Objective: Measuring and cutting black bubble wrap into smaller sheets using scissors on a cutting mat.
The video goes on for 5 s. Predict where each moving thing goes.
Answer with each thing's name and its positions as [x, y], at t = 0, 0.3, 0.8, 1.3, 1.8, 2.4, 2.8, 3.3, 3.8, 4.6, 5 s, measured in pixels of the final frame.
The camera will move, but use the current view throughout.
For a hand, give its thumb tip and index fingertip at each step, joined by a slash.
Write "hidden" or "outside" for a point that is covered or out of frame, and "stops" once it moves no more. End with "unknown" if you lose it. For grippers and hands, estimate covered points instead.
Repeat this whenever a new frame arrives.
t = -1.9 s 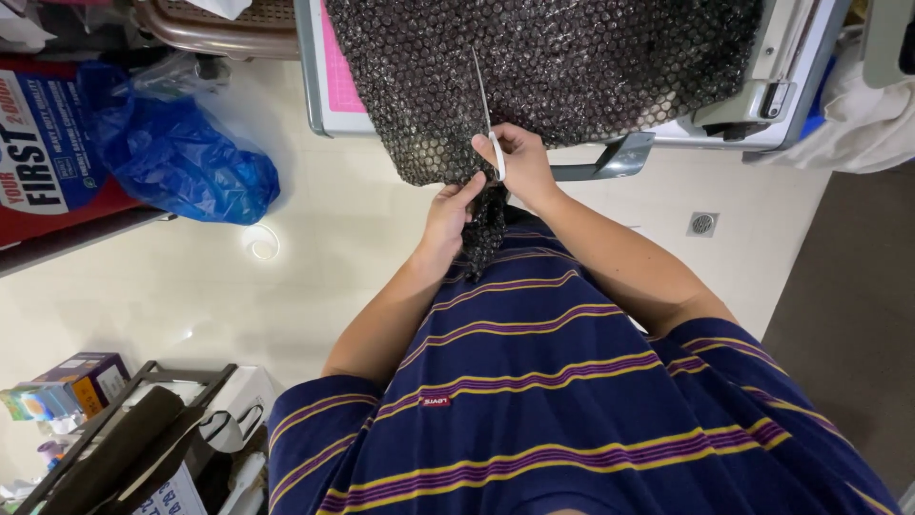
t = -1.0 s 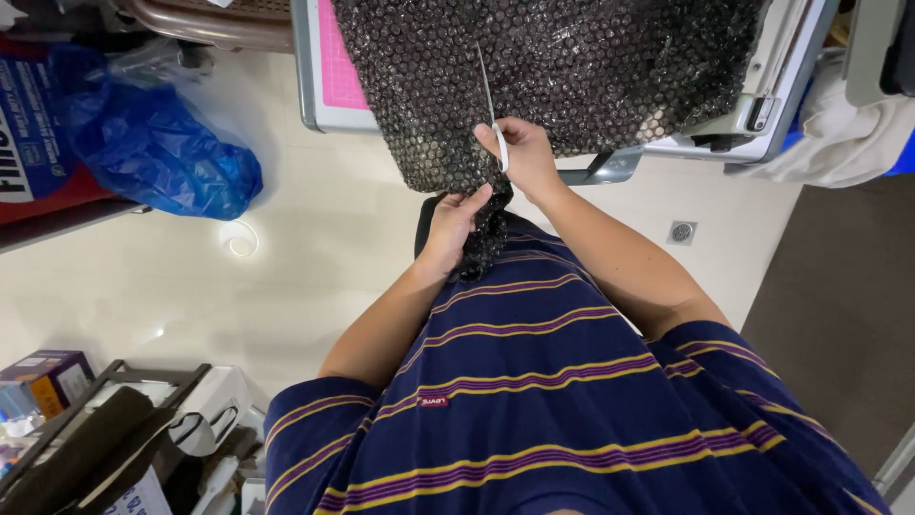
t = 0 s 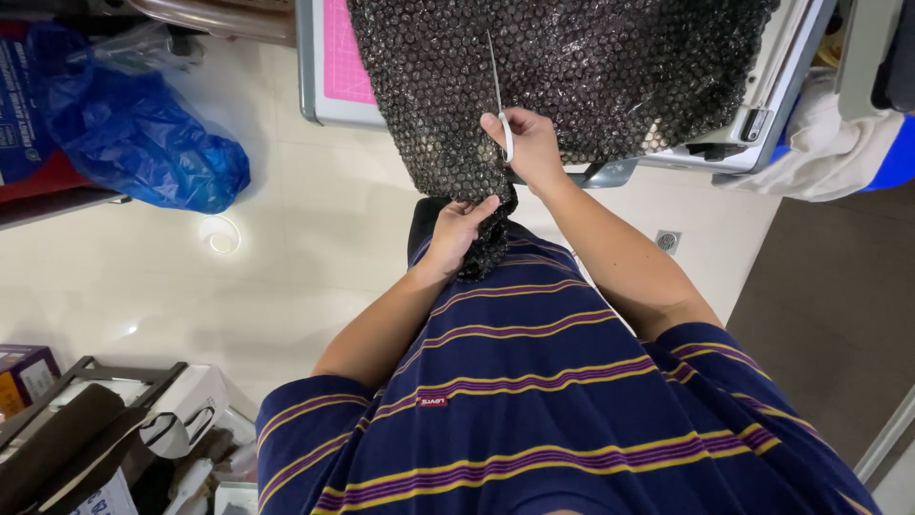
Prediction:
white-handled scissors: [502, 113] [502, 107] [503, 106] [502, 100] [502, 93] [504, 74] [500, 72] [502, 61] [498, 59] [500, 40] [501, 40]
black bubble wrap sheet: [540, 77] [543, 76] [541, 77] [541, 73] [542, 69] [544, 58] [544, 51] [548, 48] [549, 45] [566, 45] [567, 44]
left hand: [494, 204]/[487, 205] [496, 208]/[489, 208] [504, 212]/[496, 214] [503, 215]/[492, 229] [501, 219]/[485, 237] [498, 219]/[464, 235] [497, 217]/[467, 232] [499, 221]/[498, 220] [501, 221]/[482, 232] [503, 225]/[481, 236] [506, 225]/[469, 238]
right hand: [484, 115]/[491, 128] [485, 108]/[490, 123] [486, 103]/[487, 121] [485, 99]/[489, 115] [484, 90]/[488, 108] [489, 75]/[492, 95] [483, 73]/[486, 92] [485, 59]/[496, 87] [478, 61]/[482, 82] [480, 40]/[485, 66] [482, 42]/[485, 61]

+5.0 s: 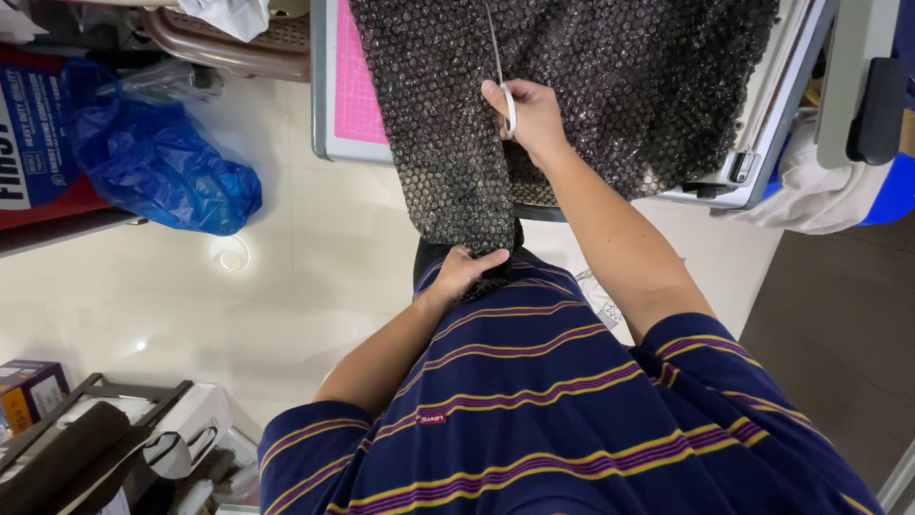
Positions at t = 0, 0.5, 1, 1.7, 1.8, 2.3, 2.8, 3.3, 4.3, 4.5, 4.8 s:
white-handled scissors: [503, 83] [501, 68] [500, 62] [500, 60] [499, 60] [501, 46] [498, 43] [495, 32] [494, 11] [495, 1] outside
black bubble wrap sheet: [566, 86] [567, 81] [568, 79] [568, 74] [567, 73] [569, 71] [566, 64] [568, 57] [569, 43] [570, 39] [572, 30]
left hand: [508, 255]/[472, 267] [512, 261]/[469, 269] [514, 265]/[474, 269] [516, 269]/[469, 272] [516, 269]/[469, 273] [517, 274]/[489, 283] [518, 276]/[483, 281] [517, 276]/[503, 278] [518, 279]/[500, 285] [519, 280]/[490, 292] [518, 279]/[505, 284]
right hand: [485, 85]/[488, 102] [483, 66]/[487, 86] [482, 60]/[489, 85] [480, 60]/[483, 78] [477, 63]/[480, 74] [481, 44]/[483, 60] [479, 42]/[482, 61] [475, 30]/[483, 53] [472, 10]/[479, 29] outside/[480, 20] outside/[481, 16]

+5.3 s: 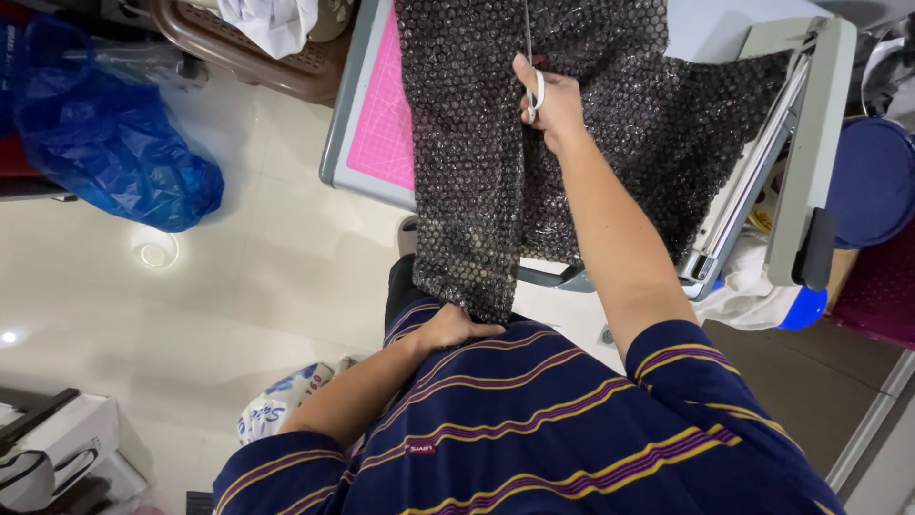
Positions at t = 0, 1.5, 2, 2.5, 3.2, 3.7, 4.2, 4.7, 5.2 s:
white-handled scissors: [532, 66] [530, 84] [529, 75] [530, 69] [522, 82] [517, 81] [520, 86] [518, 82] [518, 79]
black bubble wrap sheet: [590, 112] [570, 74] [567, 56] [563, 48] [563, 58] [562, 60] [566, 67] stops
left hand: [502, 330]/[491, 314] [508, 188]/[500, 120] [495, 172]/[512, 141] [487, 175]/[506, 141] [490, 189]/[505, 153] [495, 205]/[511, 170] [496, 210]/[514, 177] [499, 213]/[520, 182] [500, 216]/[522, 187]
right hand: [516, 59]/[516, 77] [512, 81]/[515, 95] [511, 72]/[515, 89] [513, 66]/[519, 89] [504, 83]/[507, 99] [501, 81]/[506, 98] [500, 88]/[505, 101] [502, 79]/[503, 96] [503, 79]/[503, 94]

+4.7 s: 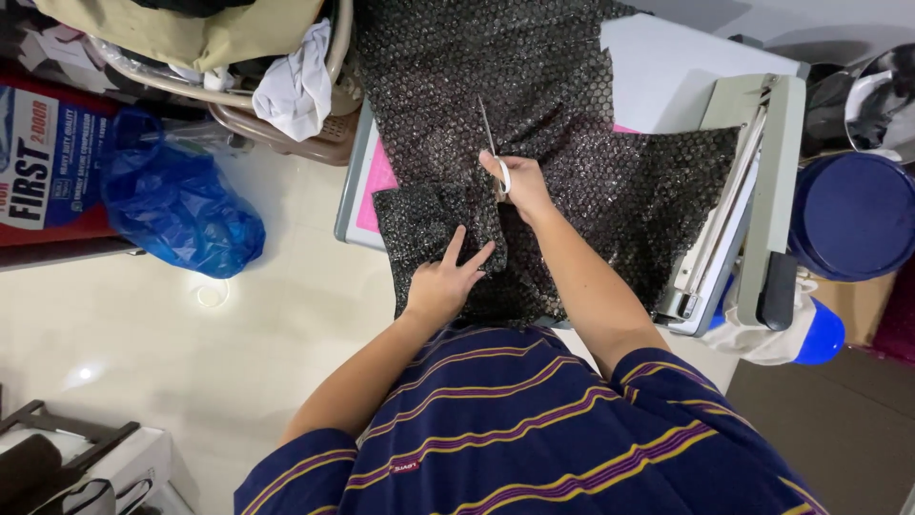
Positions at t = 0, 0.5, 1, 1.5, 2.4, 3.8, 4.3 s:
left hand: [480, 269]/[495, 243] [481, 272]/[496, 247] [483, 279]/[499, 254] [483, 280]/[501, 255] [487, 293]/[505, 267] [494, 309]/[509, 283] [503, 316]/[518, 291]

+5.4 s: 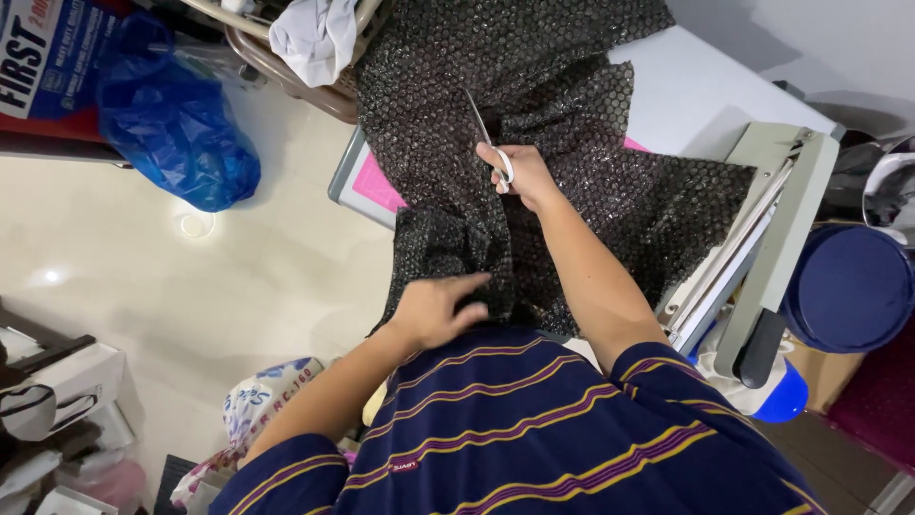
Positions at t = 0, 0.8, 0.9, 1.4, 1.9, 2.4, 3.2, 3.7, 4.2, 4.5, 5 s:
white-handled scissors: [490, 145] [493, 141] [494, 142] [488, 140] [485, 140] [485, 140] [480, 132] [478, 131] [473, 131] [470, 131] [465, 128]
black bubble wrap sheet: [543, 143] [541, 135] [541, 135] [536, 135] [534, 134] [537, 132] [535, 130] [534, 129] [531, 125] stops
left hand: [487, 310]/[489, 276] [516, 262]/[472, 197] [510, 255]/[471, 192] [511, 272]/[477, 226] [485, 255]/[470, 227] [482, 251]/[470, 234] [471, 256]/[479, 238] [473, 260]/[481, 244] [471, 263]/[480, 248] stops
right hand: [477, 145]/[483, 157] [479, 145]/[485, 155] [479, 145]/[484, 156] [473, 143]/[480, 157] [469, 141]/[476, 152] [470, 144]/[477, 154] [465, 136]/[471, 148] [461, 136]/[470, 146] [455, 138]/[464, 142] stops

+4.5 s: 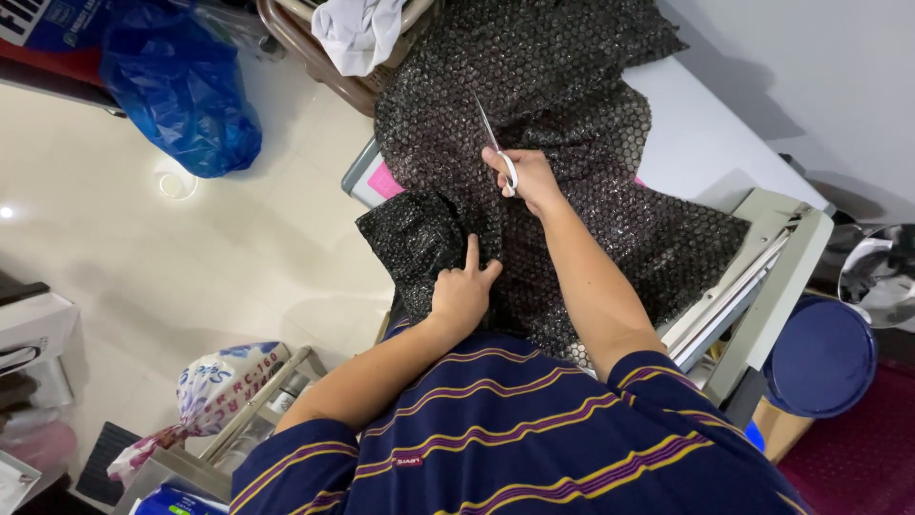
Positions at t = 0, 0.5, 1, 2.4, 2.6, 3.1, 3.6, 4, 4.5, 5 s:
white-handled scissors: [497, 149] [494, 145] [490, 142] [481, 136] [478, 135] [468, 127] [468, 130] [463, 126] [476, 137] [469, 138]
black bubble wrap sheet: [555, 154] [552, 152] [549, 153] [549, 139] [546, 137] [543, 129] stops
left hand: [476, 280]/[489, 267] [477, 283]/[490, 269] [480, 292]/[492, 277] [489, 300]/[501, 285] [491, 301]/[501, 287] [494, 304]/[503, 291] [495, 306]/[506, 293] [495, 311]/[511, 299] [414, 270]/[439, 273] [389, 67]/[363, 38]
right hand: [481, 151]/[487, 158] [478, 149]/[484, 155] [474, 144]/[480, 151] [464, 144]/[474, 148] [461, 141]/[472, 148] [452, 135]/[464, 141] [452, 141]/[464, 142] [448, 134]/[460, 141] [466, 152]/[473, 154] [458, 153]/[465, 163]

